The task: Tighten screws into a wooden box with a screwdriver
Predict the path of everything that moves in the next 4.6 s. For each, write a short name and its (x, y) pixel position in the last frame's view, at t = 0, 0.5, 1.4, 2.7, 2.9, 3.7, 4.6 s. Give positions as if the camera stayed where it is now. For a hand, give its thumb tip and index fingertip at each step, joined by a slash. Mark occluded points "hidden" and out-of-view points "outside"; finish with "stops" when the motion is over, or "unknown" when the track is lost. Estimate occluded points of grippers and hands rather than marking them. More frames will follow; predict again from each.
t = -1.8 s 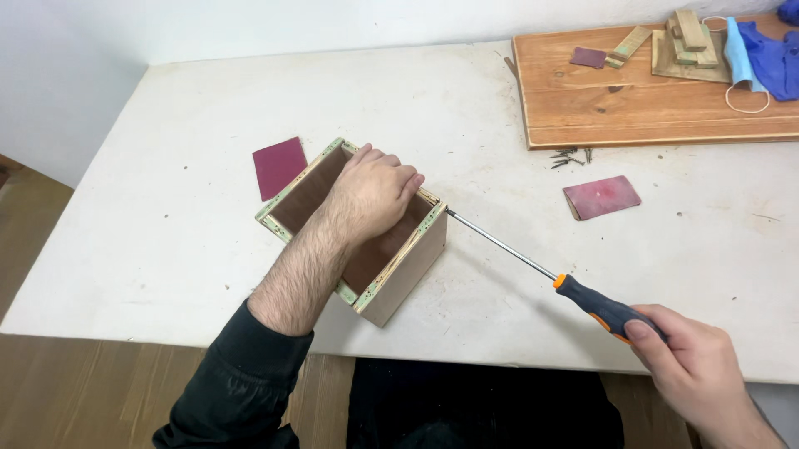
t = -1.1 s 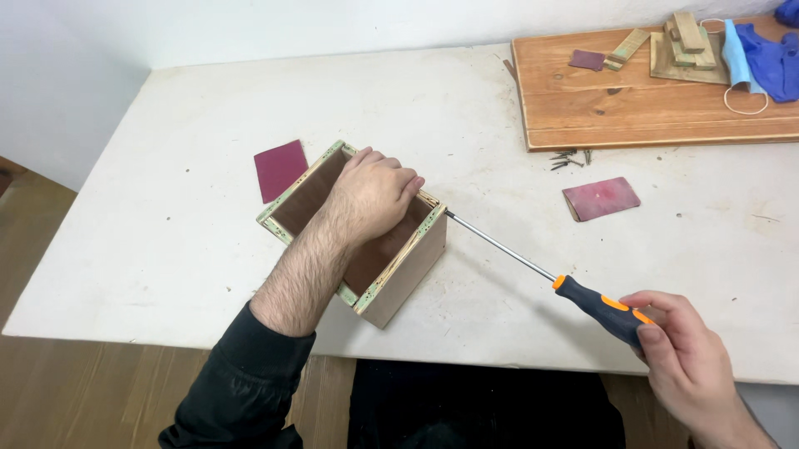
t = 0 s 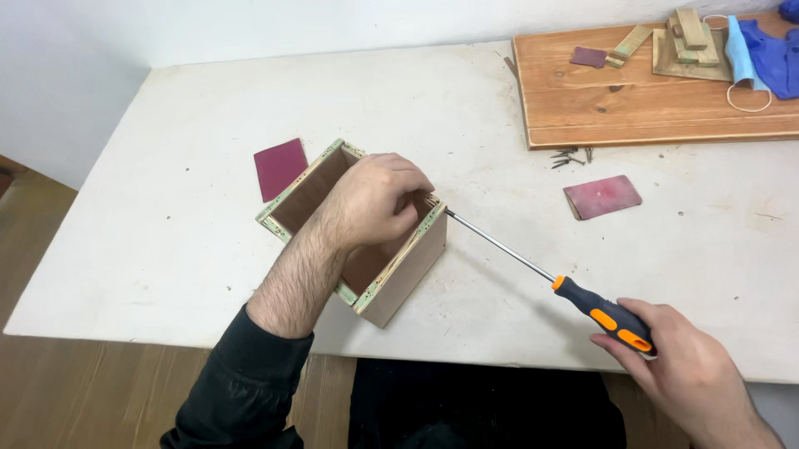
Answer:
wooden box: (357, 233) (357, 233) (357, 232) (356, 232) (356, 232) (354, 227) (366, 211)
black and orange screwdriver: (559, 283) (556, 288) (559, 285) (555, 283) (555, 284) (561, 258) (554, 222)
left hand: (409, 202)/(430, 193) (421, 203)/(430, 199) (423, 201)/(433, 197) (426, 202)/(436, 200) (426, 200)/(434, 201) (381, 308)/(371, 268) (428, 264)/(391, 260)
right hand: (602, 347)/(623, 307) (612, 335)/(607, 310) (599, 334)/(628, 305) (613, 310)/(584, 315) (613, 310)/(584, 315) (600, 294)/(614, 278) (607, 181)/(610, 165)

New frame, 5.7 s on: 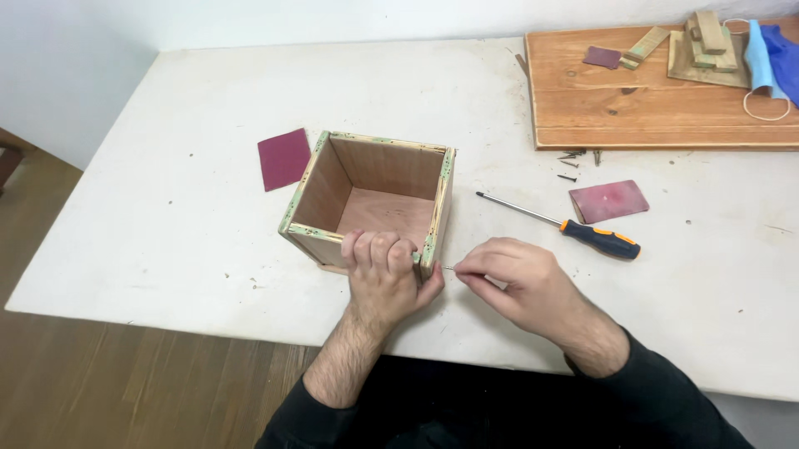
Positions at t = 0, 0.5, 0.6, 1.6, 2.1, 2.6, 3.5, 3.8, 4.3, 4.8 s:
black and orange screwdriver: (563, 226) (563, 226) (563, 226) (563, 226) (563, 226) (559, 228) (572, 273) (571, 275) (570, 272) (572, 281)
small dark screw: (449, 268) (433, 260) (432, 260) (442, 260) (438, 258) (437, 259) (437, 261) (435, 261) (438, 260) (442, 259)
right hand: (463, 274)/(450, 273) (441, 260)/(439, 253) (438, 257)/(438, 253) (443, 260)/(442, 263) (503, 250)/(507, 252) (589, 264)/(604, 232) (639, 291)/(640, 263) (644, 295)/(641, 261) (651, 302)/(664, 259) (659, 316)/(676, 271)

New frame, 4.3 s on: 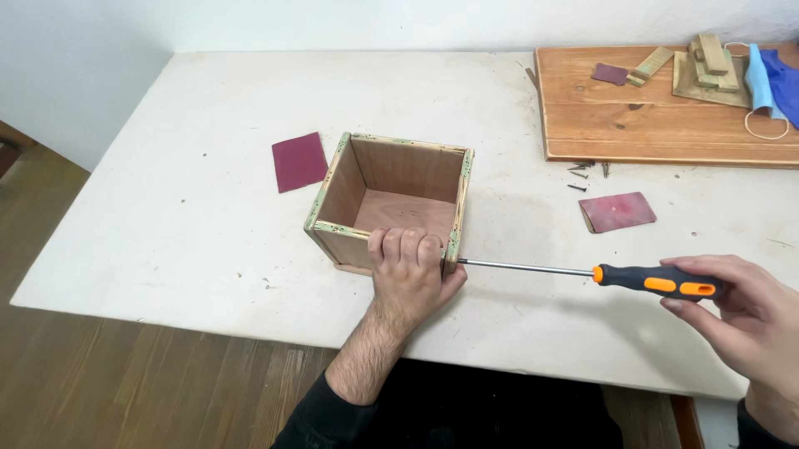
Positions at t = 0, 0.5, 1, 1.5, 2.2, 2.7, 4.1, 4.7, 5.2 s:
wooden box: (392, 205) (392, 204) (392, 204) (394, 197) (390, 223) (396, 217) stops
black and orange screwdriver: (595, 274) (596, 283) (590, 284) (613, 267) (607, 269) (611, 258) stops
small dark screw: (577, 187) (577, 187) (577, 187) (577, 187) (577, 187) (577, 187) (474, 216) stops
left hand: (452, 260)/(431, 249) (450, 260)/(431, 249) (451, 258)/(431, 248) (478, 250)/(430, 238) (477, 210)/(448, 189) (501, 178)/(450, 182) (499, 154)/(465, 174) stops
right hand: (669, 307)/(683, 265) (674, 322)/(692, 278) (666, 313)/(669, 269) (686, 283)/(685, 264) (659, 290)/(658, 263) (617, 245)/(618, 223) (478, 219)/(475, 217) (476, 215)/(474, 217) (486, 207)/(475, 226)

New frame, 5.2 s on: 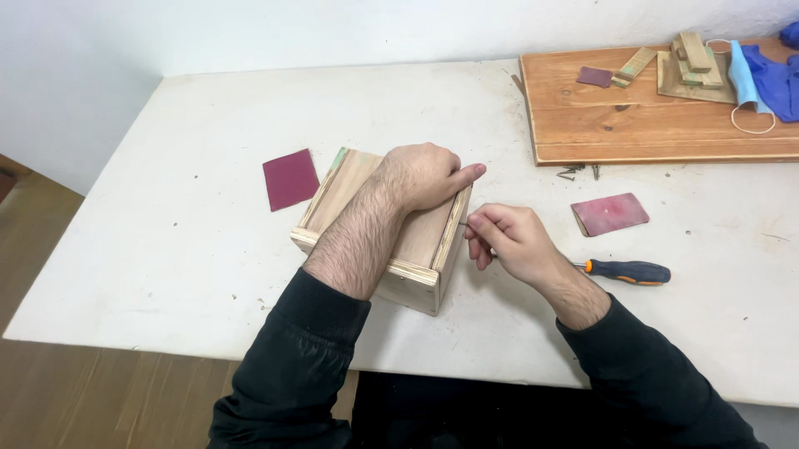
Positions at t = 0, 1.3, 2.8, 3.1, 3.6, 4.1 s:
black and orange screwdriver: (586, 267) (583, 268) (616, 248) (617, 243) (608, 251) (608, 261)
left hand: (483, 165)/(452, 185) (487, 202)/(435, 196) stops
right hand: (473, 218)/(463, 237) (632, 285)/(630, 278) (696, 273)/(706, 241) (705, 266)/(708, 231) (682, 289)/(712, 258) (685, 305)/(710, 267)

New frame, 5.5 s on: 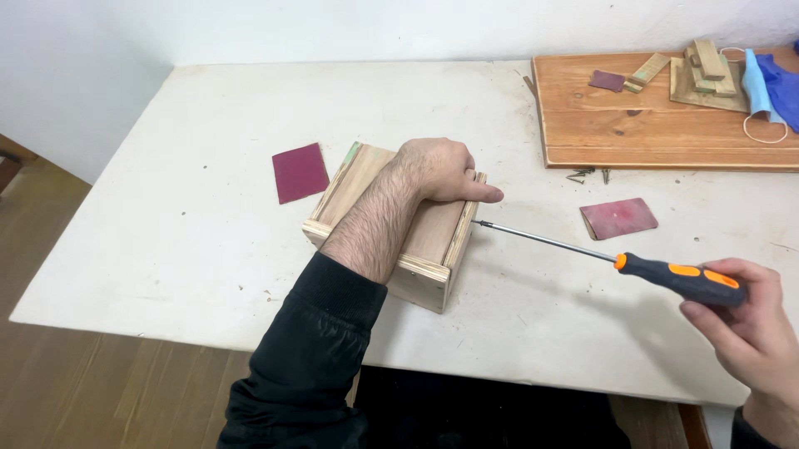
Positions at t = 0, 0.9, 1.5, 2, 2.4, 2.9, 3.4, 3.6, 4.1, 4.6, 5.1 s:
right hand: (691, 313)/(718, 269) (704, 295)/(708, 266) (693, 308)/(723, 268) (686, 314)/(711, 272) (717, 282)/(687, 267) (701, 277)/(682, 273) (727, 272)/(695, 310) (697, 305)/(709, 264) (691, 305)/(699, 264) (690, 305)/(707, 260) (684, 303)/(708, 261)

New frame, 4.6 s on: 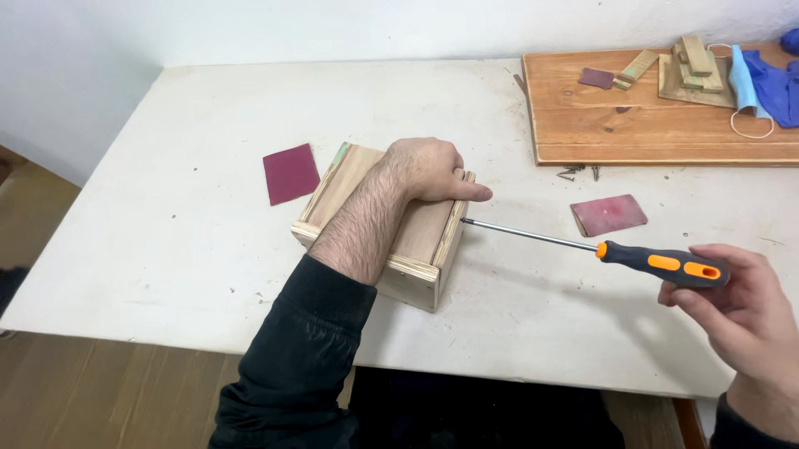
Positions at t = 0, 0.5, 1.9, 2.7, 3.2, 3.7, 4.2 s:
black and orange screwdriver: (599, 249) (595, 252) (588, 260) (596, 257) (586, 241) (556, 230) (556, 230)
left hand: (491, 196)/(443, 193) (491, 196)/(443, 194) (490, 195)/(442, 193) (491, 195)/(441, 192) (491, 194)/(444, 194) (490, 188)/(457, 183) (491, 191)/(457, 185)
right hand: (680, 299)/(696, 254) (675, 297)/(698, 256) (689, 281)/(674, 303) (680, 258)/(671, 296) (646, 258)/(637, 251) (580, 207)/(585, 188) (567, 179)/(567, 183)

